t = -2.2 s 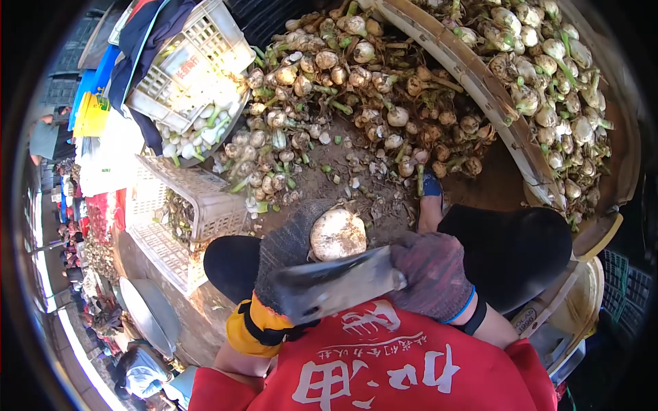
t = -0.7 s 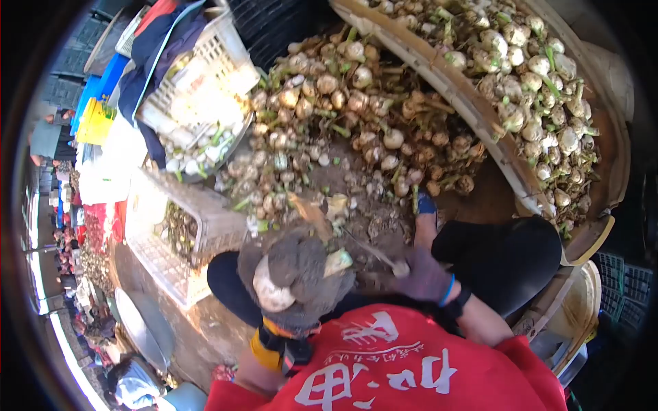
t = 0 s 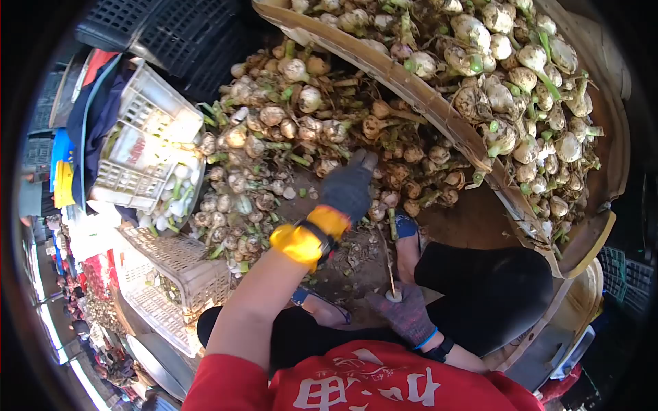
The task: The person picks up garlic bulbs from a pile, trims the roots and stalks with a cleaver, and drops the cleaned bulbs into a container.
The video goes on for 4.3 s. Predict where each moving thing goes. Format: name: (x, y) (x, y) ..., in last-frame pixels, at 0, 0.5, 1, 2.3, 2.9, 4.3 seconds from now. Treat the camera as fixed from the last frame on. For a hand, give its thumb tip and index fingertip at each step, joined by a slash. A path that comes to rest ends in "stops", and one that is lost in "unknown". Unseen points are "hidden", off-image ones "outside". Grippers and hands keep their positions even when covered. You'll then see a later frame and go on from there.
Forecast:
steel cleaver: (389, 262) (387, 256) (290, 390) (391, 300) (425, 247) (308, 367)
garlic bulb: (337, 211) (323, 238) (283, 383) (260, 341) hidden hidden
pinkish garlic bulb: (390, 197) (390, 197) (390, 197) (390, 197) hidden (283, 372)
left hand: (368, 186)/(371, 159) (343, 254)/(321, 209) (292, 376)/(288, 341) (239, 311)/(257, 310) (398, 212)/(385, 195) (284, 381)/(277, 355)
right hand: (370, 300)/(382, 303) (370, 304)/(381, 302) (342, 384)/(337, 363) (371, 341)/(380, 333) (388, 284)/(388, 282) (347, 362)/(352, 345)

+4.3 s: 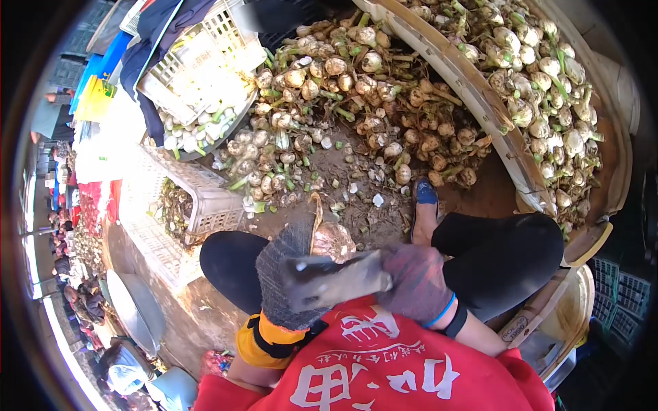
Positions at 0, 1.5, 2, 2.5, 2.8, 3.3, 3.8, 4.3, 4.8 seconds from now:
steel cleaver: (334, 281) (445, 210) (448, 188) (449, 186) (422, 199) (305, 292) (400, 246) (390, 230) (429, 188)
pinkish garlic bulb: (332, 242) (323, 195) hidden hidden hidden hidden hidden hidden hidden
garlic bulb: (403, 175) (403, 175) (403, 175) (352, 166) (354, 168) (323, 228) (303, 229) (287, 258) hidden
left hand: (326, 262)/(324, 229) (298, 169)/(320, 174) (404, 200)/(402, 200) (357, 180)/(344, 172) (365, 203)/(349, 161) (351, 266)/(335, 225) (329, 248)/(313, 207) (320, 235)/(305, 224) (372, 128)/(373, 119)
right hand: (381, 275)/(388, 258) (419, 246)/(420, 248) (418, 215)/(419, 215) (421, 214)/(424, 220) (405, 235)/(415, 236) (368, 292)/(363, 264) (392, 267)/(397, 262) (396, 255)/(394, 246) (410, 216)/(416, 224)

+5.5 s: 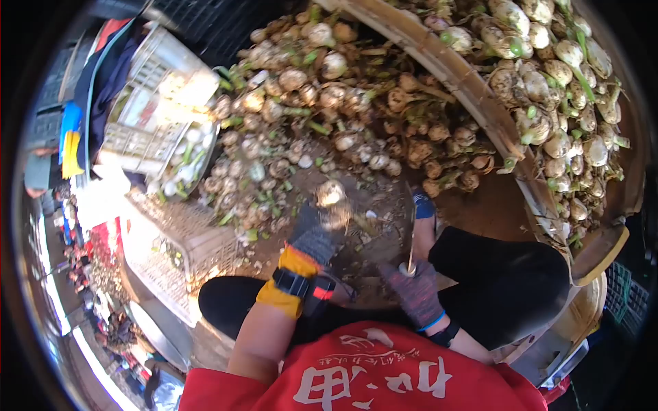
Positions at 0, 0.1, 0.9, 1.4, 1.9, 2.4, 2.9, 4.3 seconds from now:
steel cleaver: (412, 231) (408, 232) (355, 289) (353, 309) (425, 253) (406, 231) (383, 255) (365, 288)
garlic bulb: (330, 194) (322, 228) (291, 351) (269, 337) (270, 258) hidden hidden hidden
garlic bulb: (344, 142) (344, 142) (344, 142) (344, 142) (344, 142) (336, 181) (318, 262) (256, 378)
left hand: (352, 204)/(350, 195) (347, 242)/(343, 230) (300, 357)/(285, 341) (306, 329)/(285, 318) (292, 255)/(281, 248) (344, 155)/(358, 136) (346, 275)/(326, 236) (218, 337)/(249, 360)
right hand: (381, 271)/(388, 276) (380, 277)/(388, 279) (378, 322)/(385, 308) (345, 340)/(354, 337) (395, 302)/(400, 303) (381, 273)/(387, 272) (375, 289)/(384, 286) (369, 324)/(377, 316)

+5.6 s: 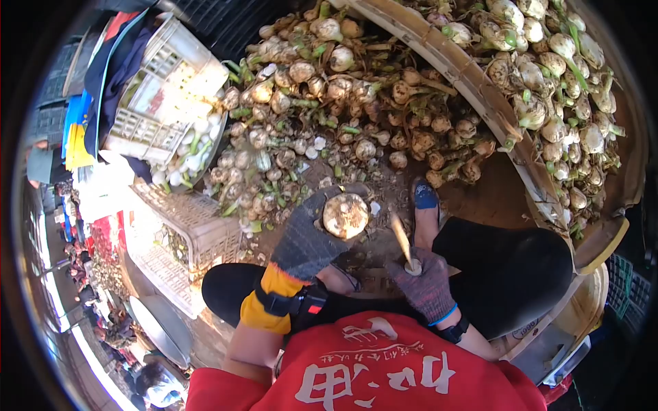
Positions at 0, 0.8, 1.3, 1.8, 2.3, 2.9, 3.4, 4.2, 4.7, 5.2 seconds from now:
steel cleaver: (399, 234) (374, 271) (365, 296) (426, 235) (407, 213) (414, 224) (396, 230) (369, 283) (337, 336) (424, 229)
garlic bulb: (345, 216) (288, 340) (252, 334) (297, 246) hidden hidden hidden hidden hidden hidden
garlic bulb: (365, 150) (365, 150) (365, 150) (365, 150) hidden hidden (345, 252) (283, 328) (272, 351) (231, 77)
left hand: (361, 234)/(354, 195) (307, 328)/(270, 303) (215, 293)/(244, 317) (274, 219)/(294, 223) (372, 168)/(384, 148) (386, 177)/(390, 166) (367, 272)/(356, 223) (320, 323)/(275, 300) (304, 316)/(278, 301) (280, 172)/(252, 144)
right hand: (389, 266)/(401, 266) (389, 302)/(391, 285) (352, 324)/(357, 310) (397, 280)/(406, 283) (384, 254)/(394, 256) (388, 261)/(397, 269) (386, 268)/(395, 268) (372, 308)/(377, 294) (348, 355)/(350, 331) (399, 274)/(405, 279)

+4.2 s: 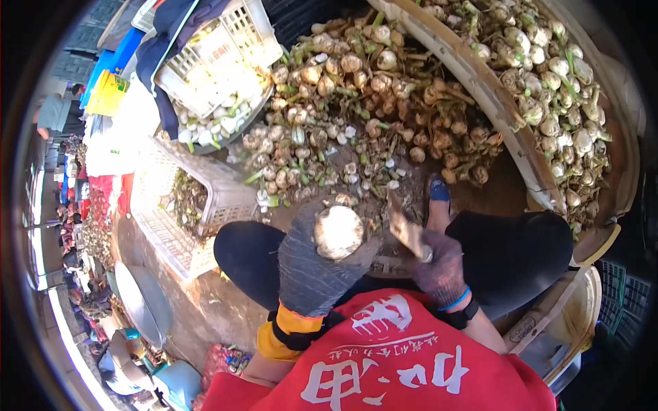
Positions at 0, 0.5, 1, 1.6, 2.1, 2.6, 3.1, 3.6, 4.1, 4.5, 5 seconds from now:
steel cleaver: (404, 228) (385, 256) (447, 196) (430, 190) (420, 198) (338, 257) (425, 227) (442, 237) (441, 189) (441, 186) (355, 239)
garlic bulb: (338, 232) (325, 255) (352, 22) hidden hidden hidden hidden hidden hidden hidden hidden
garlic bulb: hidden hidden hidden hidden (381, 171) (360, 214) (356, 216) (315, 220) hidden hidden hidden
garlic bulb: hidden hidden hidden hidden (397, 160) (397, 160) (397, 160) (397, 160) (397, 160) (396, 156) (380, 195)
left hand: (367, 243)/(334, 205) (358, 226)/(341, 200) (360, 101)/(350, 71) (398, 158)/(402, 149) (406, 191)/(393, 159) (358, 227)/(356, 205) (371, 213)/(366, 196) (287, 179)/(303, 187) (399, 132)/(391, 115) (401, 163)/(393, 148) (389, 220)/(374, 184)
right hand: (405, 254)/(409, 241) (394, 277)/(397, 252) (425, 233)/(429, 240) (413, 212)/(421, 222) (414, 226)/(422, 226) (390, 267)/(397, 241) (410, 255)/(417, 246) (421, 262)/(427, 258) (418, 217)/(422, 222) (419, 211)/(423, 219) (407, 250)/(409, 223)

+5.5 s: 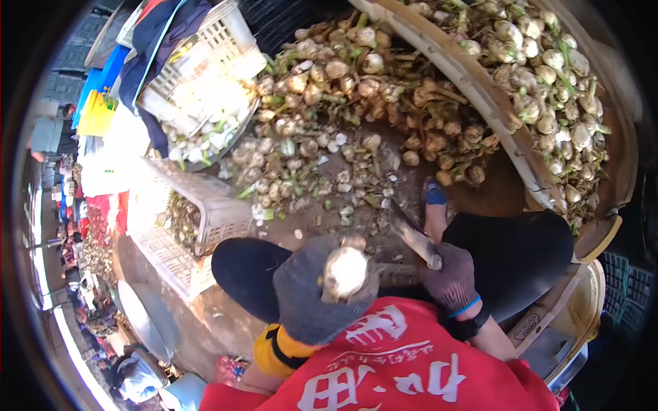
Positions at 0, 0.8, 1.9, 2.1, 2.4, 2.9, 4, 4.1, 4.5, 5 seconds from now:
steel cleaver: (411, 236) (447, 233) (420, 203) (373, 251) (334, 287) (413, 240) (442, 203) (443, 201) (446, 197) (352, 266)
garlic bulb: (345, 270) (313, 226) hidden hidden hidden hidden hidden hidden hidden hidden
garlic bulb: (371, 143) (371, 143) (370, 182) (367, 206) (353, 235) (331, 227) hidden hidden hidden hidden
garlic bulb: (411, 158) (411, 158) (411, 158) (411, 158) (411, 158) (411, 158) (411, 158) (408, 163) (392, 186) (370, 223)
left hand: (363, 258)/(344, 232) (294, 186)/(314, 207) (391, 190)/(372, 152) (376, 228)/(366, 181) (330, 245)/(337, 208) (354, 243)/(337, 213) (414, 168)/(424, 155) (418, 166)/(424, 157) (397, 193)/(391, 177) (364, 245)/(360, 212)
right hand: (416, 266)/(420, 257) (419, 259)/(421, 260) (407, 229)/(417, 233) (406, 252)/(409, 235) (383, 284)/(389, 259) (408, 270)/(411, 258) (415, 225)/(418, 230) (414, 219)/(419, 224) (417, 215)/(421, 223) (403, 271)/(409, 249)

